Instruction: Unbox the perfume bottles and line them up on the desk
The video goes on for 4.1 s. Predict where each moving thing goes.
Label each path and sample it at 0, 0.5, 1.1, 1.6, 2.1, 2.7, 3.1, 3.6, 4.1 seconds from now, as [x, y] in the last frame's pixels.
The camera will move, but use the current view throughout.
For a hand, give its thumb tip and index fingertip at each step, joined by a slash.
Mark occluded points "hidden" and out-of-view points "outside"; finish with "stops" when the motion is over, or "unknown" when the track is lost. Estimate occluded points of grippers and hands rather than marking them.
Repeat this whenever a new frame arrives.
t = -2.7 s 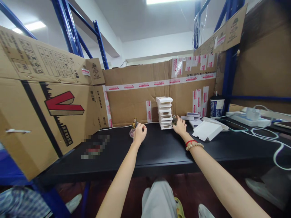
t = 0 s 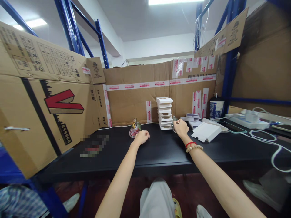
round glass perfume bottle with yellow-green flowers: [176, 127] [176, 128] [172, 130] [164, 133] [158, 134] stops
right hand: [176, 121]/[176, 123] [176, 121]/[178, 121] [167, 122]/[168, 123] [159, 124]/[159, 126] [154, 132]/[154, 129] [174, 120]/[173, 120] [178, 128]/[178, 123] [178, 129]/[178, 125] [176, 127]/[177, 124]

